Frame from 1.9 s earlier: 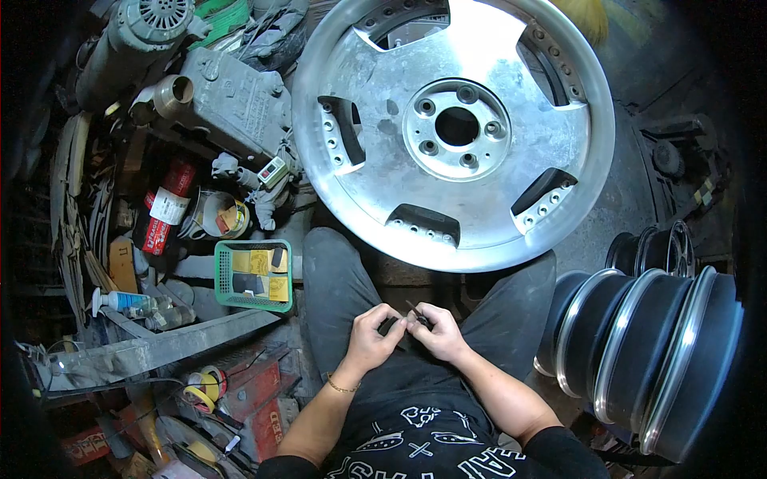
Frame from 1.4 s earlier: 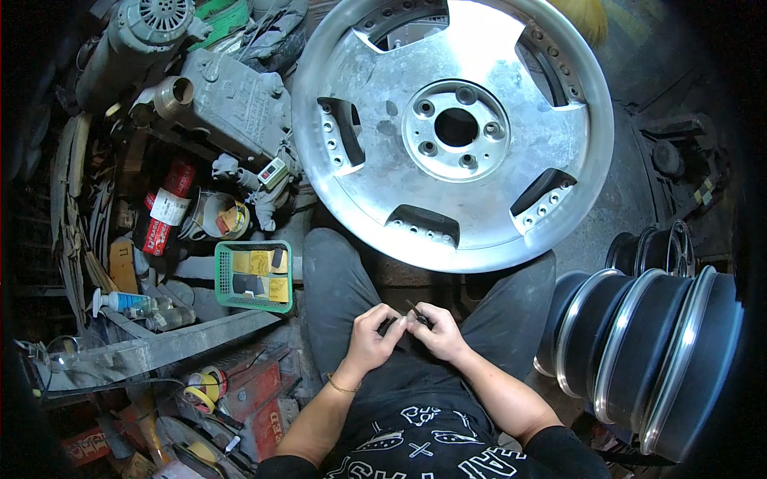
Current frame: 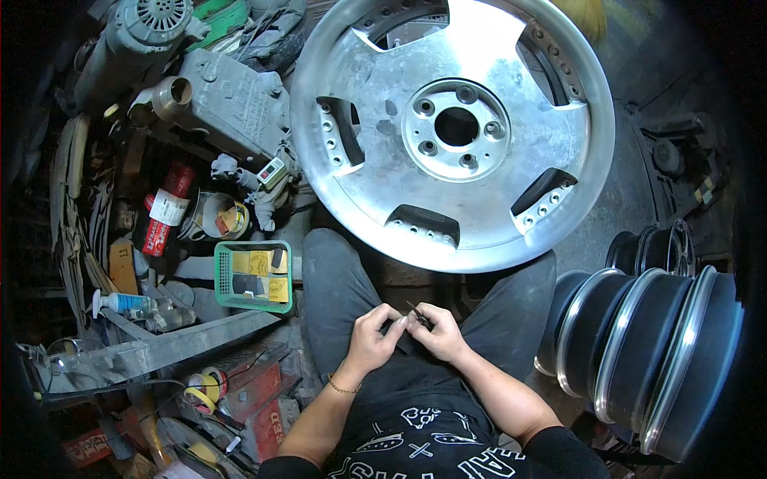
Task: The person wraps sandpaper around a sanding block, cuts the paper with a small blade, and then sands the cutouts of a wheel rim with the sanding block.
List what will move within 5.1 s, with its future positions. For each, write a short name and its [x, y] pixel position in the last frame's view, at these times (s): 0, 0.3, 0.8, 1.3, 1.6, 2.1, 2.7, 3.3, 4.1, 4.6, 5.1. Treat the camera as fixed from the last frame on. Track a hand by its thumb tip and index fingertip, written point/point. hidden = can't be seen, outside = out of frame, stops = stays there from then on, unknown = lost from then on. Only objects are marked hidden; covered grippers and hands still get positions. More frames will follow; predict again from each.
dark gray sandpaper piece: [405, 340] [408, 341] [409, 344] [409, 341] [410, 341] [408, 341] [402, 334] [400, 327] [403, 324] stops
left hand: [404, 320]/[398, 320] [405, 321]/[400, 319] [404, 321]/[400, 320] [405, 320]/[400, 313] [405, 319]/[398, 312] [404, 317]/[396, 313] [399, 314]/[391, 313] [391, 310]/[386, 310] [395, 313]/[389, 312] stops

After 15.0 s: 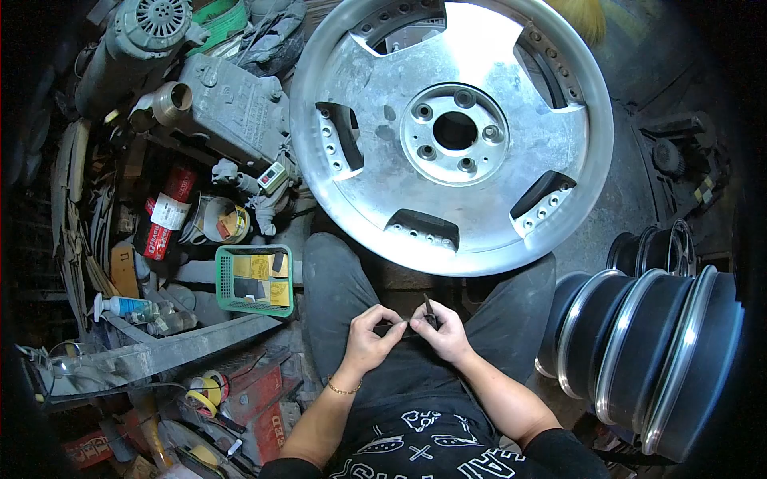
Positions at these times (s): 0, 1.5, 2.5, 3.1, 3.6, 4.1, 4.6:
dark gray sandpaper piece: [407, 331] [408, 335] [391, 365] [392, 350] [397, 337] [420, 343] [410, 346]
thin metal blade: [429, 310] [424, 313] [367, 318] [383, 312] [383, 310] [353, 331] [325, 291]
left hand: [403, 325]/[398, 323] [403, 325]/[398, 324] [334, 291]/[340, 291] [376, 308]/[377, 300] [393, 321]/[384, 321] [337, 306]/[342, 307] [346, 297]/[339, 277]
right hand: [412, 323]/[416, 324] [411, 324]/[412, 323] [400, 348]/[401, 346] [403, 335]/[404, 331] [409, 325]/[408, 322] [418, 318]/[418, 321] [408, 325]/[408, 327]

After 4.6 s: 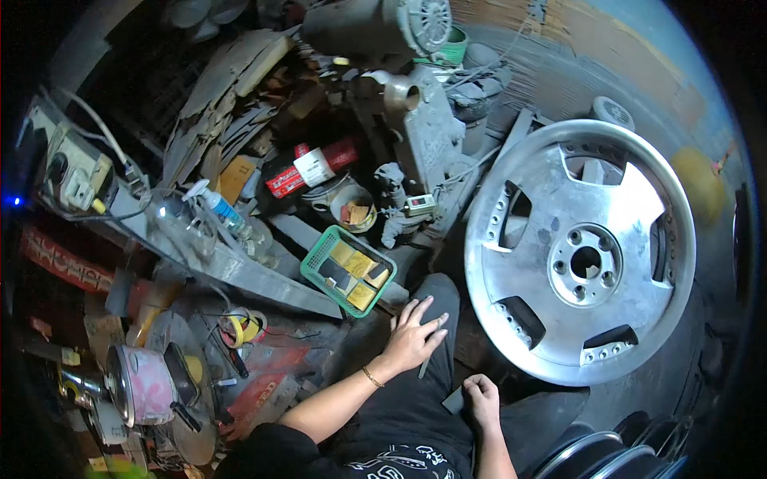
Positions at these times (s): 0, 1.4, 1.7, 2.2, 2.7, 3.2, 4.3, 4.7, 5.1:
dark gray sandpaper piece: [455, 400] [452, 401] [453, 400] [453, 400] [452, 402] [453, 400] [510, 330] [503, 306] [495, 309]
thin metal blade: [425, 360] [425, 360] [425, 360] [425, 360] [425, 360] [425, 360] [428, 228] [439, 227] hidden
left hand: [443, 336]/[445, 318] [432, 304]/[426, 276] [420, 293]/[420, 277] [419, 289]/[420, 281] [422, 291]/[423, 282] [419, 295]/[420, 286] [418, 221]/[418, 227] [433, 227]/[435, 232] [455, 219]/[454, 222]
right hand: [466, 383]/[464, 385] [459, 382]/[460, 383] [460, 381]/[460, 382] [460, 382]/[461, 383] [460, 383]/[461, 385] [463, 384]/[461, 383] [502, 331]/[509, 322] [503, 320]/[506, 303] [497, 323]/[497, 307]

